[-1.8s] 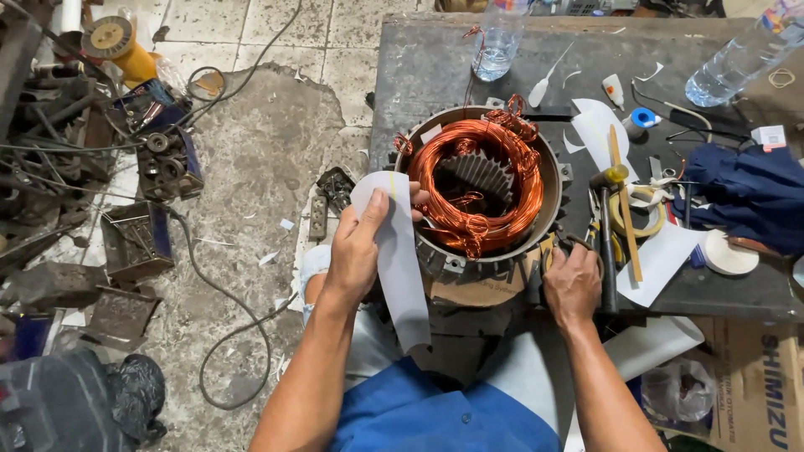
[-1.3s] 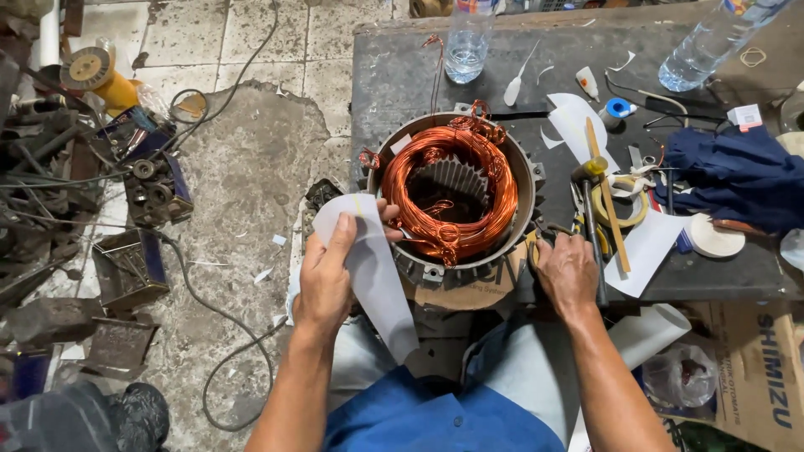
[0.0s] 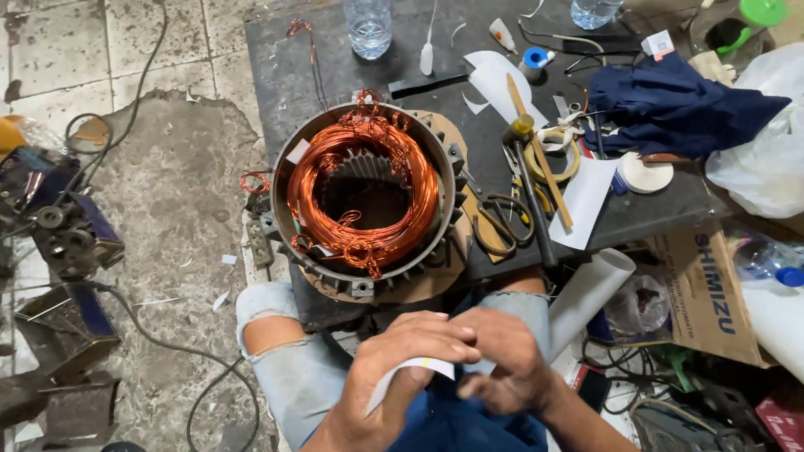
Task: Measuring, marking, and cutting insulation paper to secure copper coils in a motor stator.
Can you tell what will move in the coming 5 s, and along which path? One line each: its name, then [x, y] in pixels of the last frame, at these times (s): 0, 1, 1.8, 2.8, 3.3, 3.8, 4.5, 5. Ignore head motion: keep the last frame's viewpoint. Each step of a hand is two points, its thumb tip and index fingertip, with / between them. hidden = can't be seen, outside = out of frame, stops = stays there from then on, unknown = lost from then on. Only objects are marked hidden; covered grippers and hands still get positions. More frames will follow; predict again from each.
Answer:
long white insulation paper strip with yellow line: [415, 369] [381, 314] [381, 316] [374, 362] [364, 346] [331, 388] [374, 385] [420, 371]
black-framed eyeglasses: hidden [600, 121] [704, 67] [504, 315] [492, 334] [486, 380] [514, 442] hidden
left hand: [420, 363]/[460, 357] [368, 296]/[383, 275] [373, 295]/[385, 274] [411, 366]/[402, 328] [400, 347]/[394, 289] [403, 371]/[404, 355] outside unknown
right hand: [462, 373]/[456, 343] [630, 103]/[629, 103] [715, 74]/[681, 109] [691, 340]/[634, 309] [652, 383]/[618, 383] [605, 432]/[621, 417] [667, 432]/[636, 423] unknown

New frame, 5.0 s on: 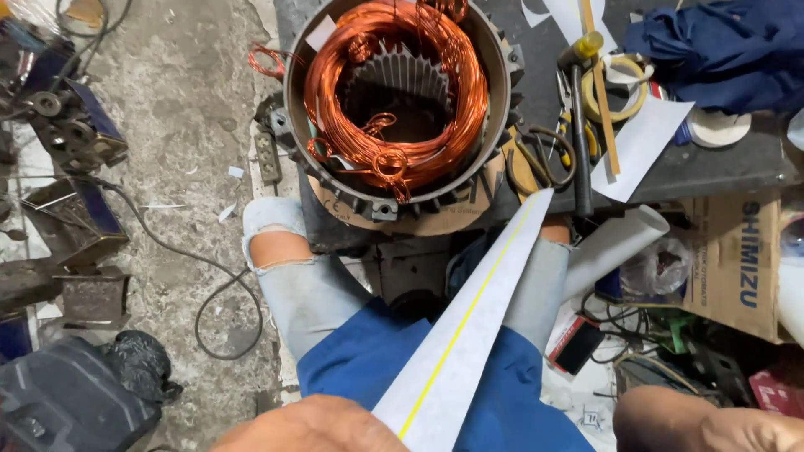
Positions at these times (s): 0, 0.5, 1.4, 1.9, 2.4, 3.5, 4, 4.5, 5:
long white insulation paper strip with yellow line: [446, 317] [448, 309] [451, 315] hidden hidden [555, 144] [625, 169] [621, 184] [593, 224]

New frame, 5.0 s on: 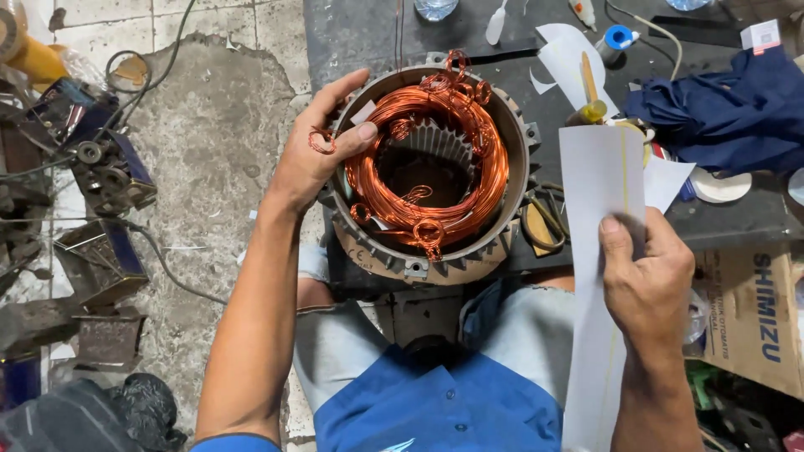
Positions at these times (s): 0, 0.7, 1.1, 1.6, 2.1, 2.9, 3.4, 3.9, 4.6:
long white insulation paper strip with yellow line: [601, 276] [570, 260] [552, 284] [528, 274] [549, 156] [524, 72] [553, 125] [592, 202] [646, 306]
motor stator with copper coils: [427, 166] [426, 165] [444, 162] [432, 169] [433, 168] [429, 167] stops
left hand: [372, 132]/[366, 72] [336, 90]/[369, 68] [349, 103]/[371, 73] [352, 105]/[375, 74] [351, 105]/[375, 73] [326, 171]/[316, 133] [325, 208]/[302, 174] [468, 210]/[469, 173] [492, 209]/[510, 149]
right hand: [613, 222]/[606, 232] [579, 226]/[570, 241] [548, 214]/[548, 221] [564, 248]/[559, 189] [501, 221]/[544, 175] [509, 147]/[521, 84] [565, 94]/[574, 58] unknown

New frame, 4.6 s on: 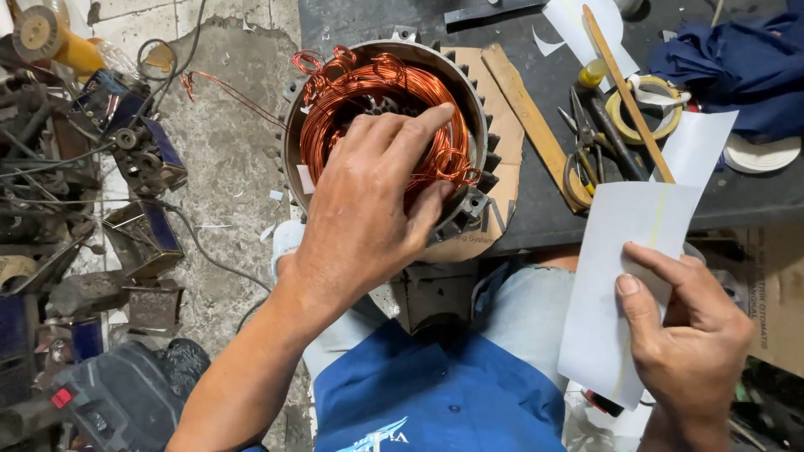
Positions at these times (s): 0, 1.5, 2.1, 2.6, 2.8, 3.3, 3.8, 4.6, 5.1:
long white insulation paper strip with yellow line: [622, 289] [586, 282] [617, 266] [607, 261] [603, 252] [605, 263] [611, 287] [586, 279] [478, 238]
left hand: [435, 183]/[445, 116] [392, 160]/[373, 174] [392, 249]/[399, 241] [419, 252]/[385, 232] [401, 226]/[397, 221] [344, 206]/[353, 198] [460, 320]/[448, 272] [165, 229]/[200, 215] [290, 39]/[339, 33]
right hand: [627, 277]/[634, 248] [577, 272]/[601, 260] [619, 249]/[657, 229] [625, 247]/[626, 234] [594, 261]/[584, 248] [611, 256]/[605, 245] [615, 277]/[641, 268] [628, 250]/[616, 203] [489, 214]/[515, 168]

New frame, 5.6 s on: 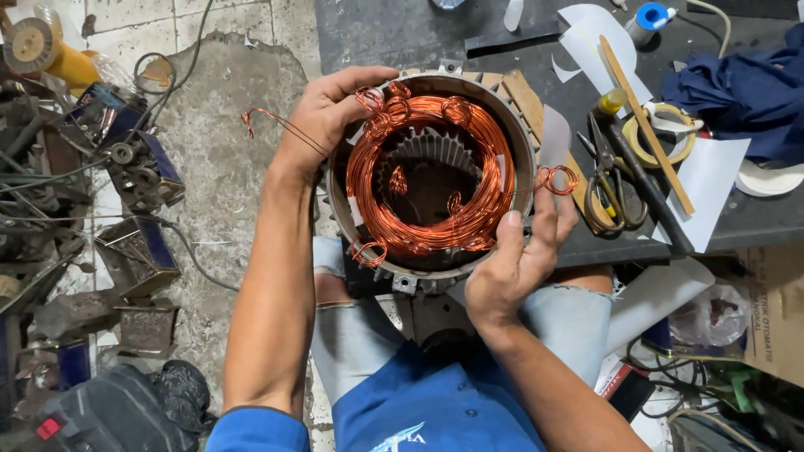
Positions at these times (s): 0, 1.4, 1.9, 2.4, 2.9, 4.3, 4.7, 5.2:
long white insulation paper strip with yellow line: [553, 151] [753, 331] [607, 323] [561, 302] [531, 306] [511, 287] [524, 289] [515, 238]
motor stator with copper coils: [430, 178] [437, 183] [437, 183] [437, 183] [424, 178] [430, 172] [444, 167] [458, 159]
left hand: [371, 109]/[396, 76] [99, 187]/[118, 161] [501, 153]/[537, 189] [542, 135]/[540, 139] [434, 194]/[442, 182] [456, 202]/[466, 198] [529, 114]/[570, 22] [491, 144]/[508, 155]
right hand: [519, 215]/[539, 182] [782, 276]/[759, 262] [628, 294]/[634, 321] [576, 248]/[616, 308] [537, 224]/[571, 279] [526, 177]/[529, 215] [527, 191]/[549, 227] [530, 199]/[531, 212]

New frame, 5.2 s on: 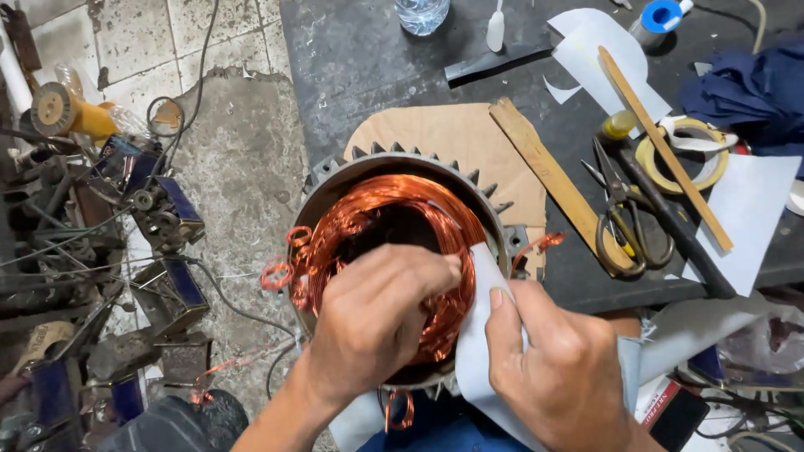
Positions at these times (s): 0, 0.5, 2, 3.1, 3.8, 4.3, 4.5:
long white insulation paper strip with yellow line: [484, 345] [486, 323] [485, 364] [500, 390] [483, 367] [490, 385] [489, 386]
motor stator with copper coils: [402, 270] [395, 255] [350, 273] [370, 281] [378, 275] [366, 278] [368, 277]
left hand: [419, 283]/[451, 280] [444, 295]/[453, 291] [397, 340]/[410, 332] [429, 374]/[442, 333] [428, 367]/[448, 332] [431, 373]/[437, 335] [431, 373]/[435, 335]
right hand: [499, 297]/[503, 310] [488, 292]/[506, 314] [475, 247]/[496, 289] [472, 280]/[478, 281] [492, 301]/[480, 261] stops

